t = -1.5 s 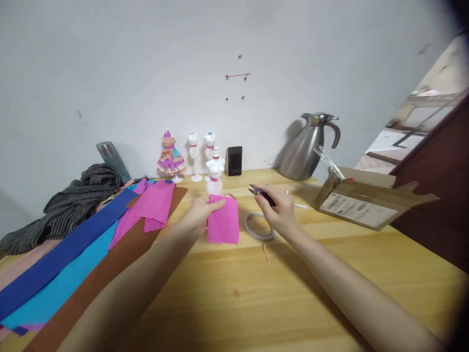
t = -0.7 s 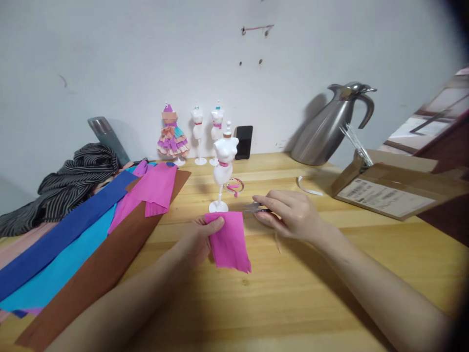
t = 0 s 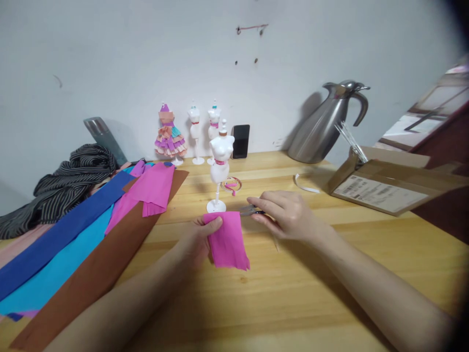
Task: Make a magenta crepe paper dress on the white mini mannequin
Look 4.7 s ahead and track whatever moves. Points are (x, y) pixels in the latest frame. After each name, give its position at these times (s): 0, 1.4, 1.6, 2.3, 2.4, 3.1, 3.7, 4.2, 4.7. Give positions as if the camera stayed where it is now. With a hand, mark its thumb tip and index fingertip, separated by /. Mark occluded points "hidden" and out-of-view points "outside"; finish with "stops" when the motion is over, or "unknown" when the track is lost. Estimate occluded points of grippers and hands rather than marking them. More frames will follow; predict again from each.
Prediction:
blue thread snips: (254, 210) (249, 212) (250, 212) (247, 216) stops
left hand: (224, 218)/(228, 220) (229, 223)/(231, 225) (229, 222)/(231, 224) (231, 225)/(234, 227) stops
right hand: (255, 214)/(249, 204) (248, 217)/(247, 212) (248, 215)/(247, 214) (246, 221)/(244, 213) (245, 222)/(243, 213) (254, 218)/(239, 210) (246, 221)/(238, 211) stops

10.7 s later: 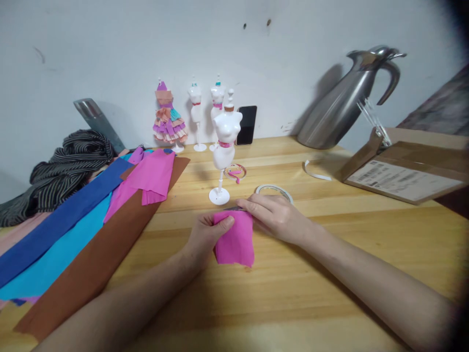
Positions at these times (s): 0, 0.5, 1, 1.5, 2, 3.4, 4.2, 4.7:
blue thread snips: (243, 209) (242, 209) (242, 210) (249, 208) (262, 201) (271, 200) (258, 204) (250, 206)
left hand: (238, 218)/(238, 221) (237, 219)/(238, 224) (239, 219)/(236, 229) (235, 218)/(235, 222) (245, 226)/(245, 229) (234, 218)/(230, 227) (233, 217)/(230, 230) (234, 218)/(237, 226)
right hand: (249, 209)/(236, 204) (248, 210)/(237, 205) (248, 212)/(235, 205) (251, 212)/(241, 202) (242, 220)/(240, 214) (264, 204)/(260, 201) (259, 208)/(248, 199) (256, 211)/(240, 197)

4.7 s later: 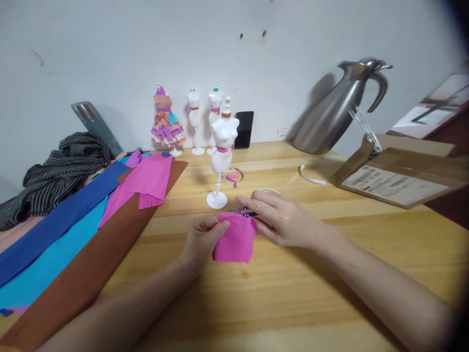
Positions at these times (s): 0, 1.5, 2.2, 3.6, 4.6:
magenta crepe paper strip: (235, 239) (228, 243) (245, 210) (234, 170) (238, 145)
small magenta crepe paper offcut: hidden hidden (219, 243) (193, 230) (193, 230)
blue thread snips: (246, 212) (248, 218) (263, 216) stops
left hand: (231, 223)/(234, 231) (236, 223)/(230, 233) (223, 224)/(215, 229) (222, 165)/(214, 164) (204, 147)/(221, 142)
right hand: (253, 216)/(237, 201) (242, 218)/(232, 209) (247, 200)/(252, 202) (253, 155)/(256, 154) (258, 129)/(259, 126)

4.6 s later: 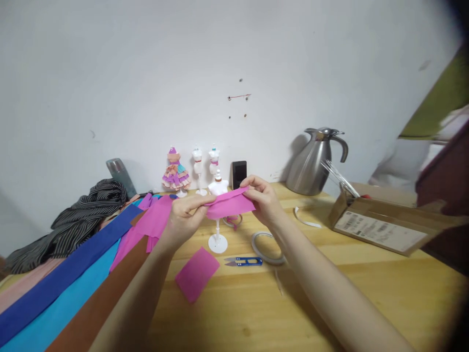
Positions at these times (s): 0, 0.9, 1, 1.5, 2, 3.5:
magenta crepe paper strip: (229, 203) (218, 201) (218, 202) (221, 200) (219, 200) (220, 207)
left hand: (206, 205)/(217, 201) (204, 201)/(207, 198) (203, 202)/(206, 198) (206, 205)/(205, 197) (203, 202)/(206, 201) (217, 204)/(208, 199)
right hand: (242, 192)/(244, 188) (231, 191)/(233, 189) (231, 191)/(234, 189) (235, 192)/(237, 187) (233, 192)/(232, 188) (226, 197)/(228, 190)

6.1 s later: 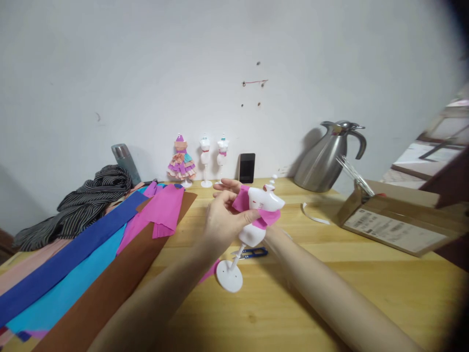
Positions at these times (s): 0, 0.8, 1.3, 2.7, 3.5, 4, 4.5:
magenta crepe paper strip: (258, 213) (258, 211) (252, 203) (231, 191) (229, 186) (237, 187) (243, 189)
white mini mannequin: (256, 225) (252, 223) (245, 217) (226, 206) (222, 197) (222, 199) (209, 187)
left hand: (263, 211)/(244, 206) (250, 209)/(249, 216) (245, 204)/(243, 206) (220, 191)/(227, 194) (232, 202)/(225, 187) (233, 210)/(220, 191) (219, 194)/(212, 182)
right hand: (244, 188)/(223, 185) (242, 188)/(225, 187) (241, 185)/(234, 187) (231, 194)/(231, 182) (227, 189)/(233, 174) (237, 185)/(242, 186) (251, 185)/(254, 182)

